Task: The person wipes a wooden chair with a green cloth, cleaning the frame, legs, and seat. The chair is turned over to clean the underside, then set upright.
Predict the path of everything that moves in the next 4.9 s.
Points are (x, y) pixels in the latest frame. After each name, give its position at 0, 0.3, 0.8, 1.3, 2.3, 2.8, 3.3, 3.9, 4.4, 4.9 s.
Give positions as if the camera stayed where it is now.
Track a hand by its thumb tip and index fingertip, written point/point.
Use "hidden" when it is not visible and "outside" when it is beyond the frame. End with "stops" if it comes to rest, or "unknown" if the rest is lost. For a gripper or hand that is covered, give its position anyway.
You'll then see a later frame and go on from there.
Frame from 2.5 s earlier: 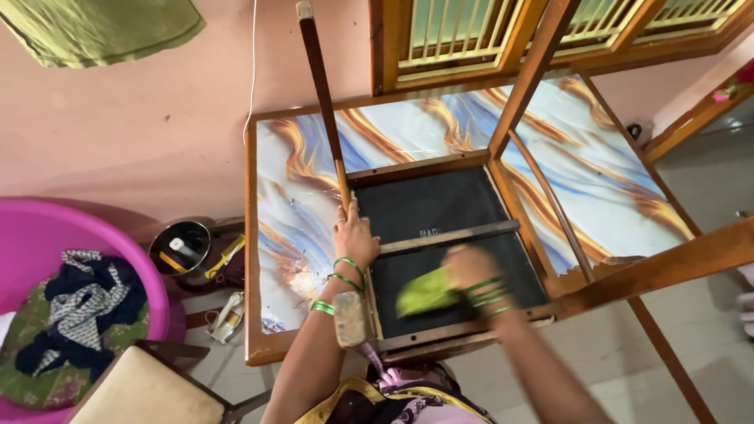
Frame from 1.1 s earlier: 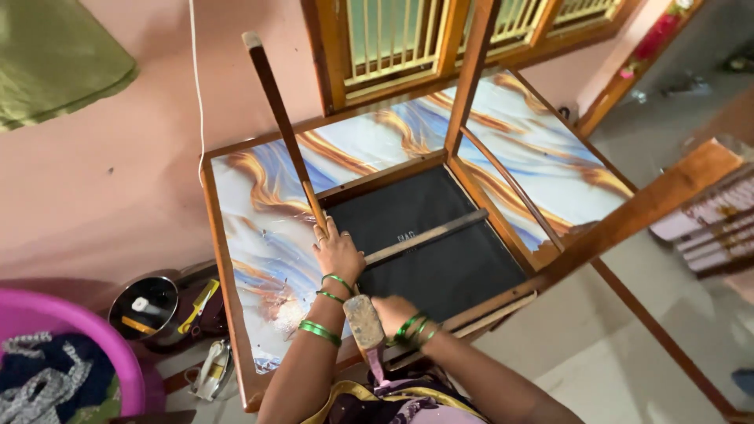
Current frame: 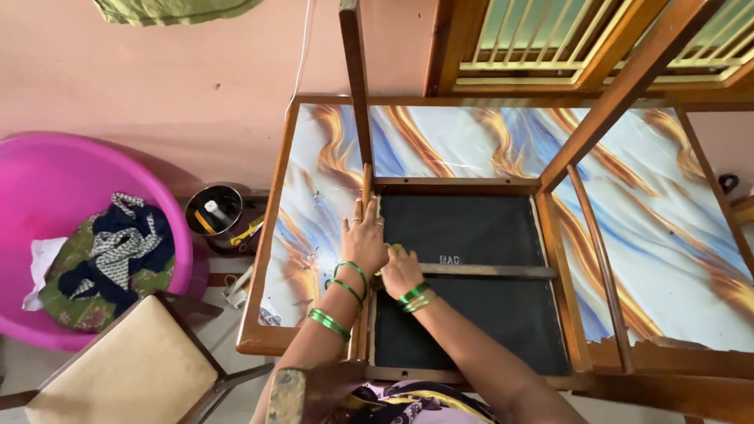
green cleaning cloth: (390, 252) (489, 272) (409, 271) (453, 234) (413, 239) (455, 214) (500, 202) (395, 234) (423, 177) (415, 183)
right hand: (389, 268)/(388, 262) (509, 279)/(501, 264) (432, 270)/(418, 259) (440, 257)/(440, 239) (410, 261)/(406, 260) (440, 227)/(442, 216) (493, 220)/(490, 205) (414, 250)/(397, 247) (413, 190)/(423, 169) (427, 197)/(422, 180)

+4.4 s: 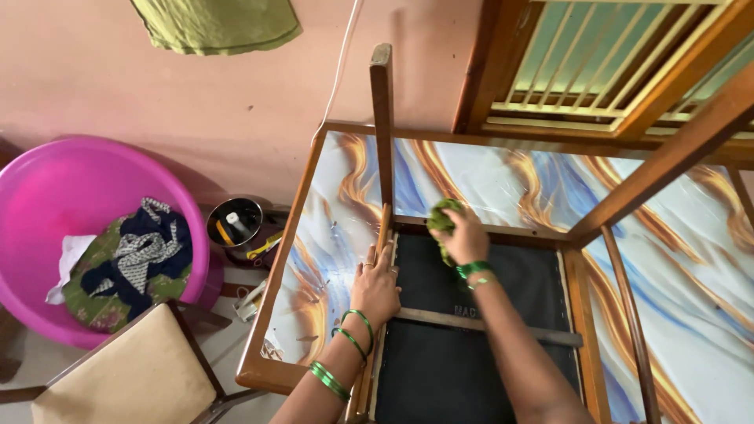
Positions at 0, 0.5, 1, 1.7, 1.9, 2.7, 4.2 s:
green cleaning cloth: (443, 221) (435, 223) (435, 225) (513, 233) (442, 228) (372, 312) (381, 261)
left hand: (398, 291)/(394, 271) (403, 294)/(400, 275) (401, 293)/(398, 274) (399, 294)/(396, 277) (397, 294)/(395, 276) (364, 242)/(357, 230) (371, 281)/(364, 261)
right hand: (431, 234)/(444, 213) (446, 240)/(443, 221) (434, 237)/(433, 221) (517, 247)/(521, 227) (454, 235)/(455, 219) (369, 335)/(369, 310) (377, 247)/(385, 240)

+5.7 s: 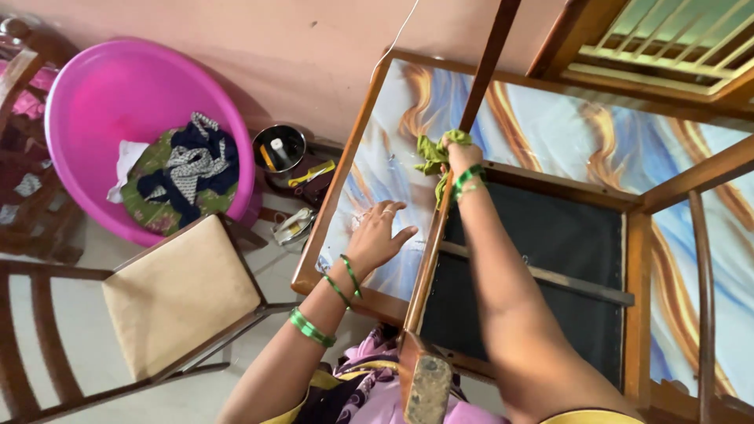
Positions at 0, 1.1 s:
green cleaning cloth: (439, 157) (430, 276)
left hand: (414, 232)/(401, 206) (452, 223)/(439, 197)
right hand: (446, 141)/(447, 145) (417, 273)/(407, 264)

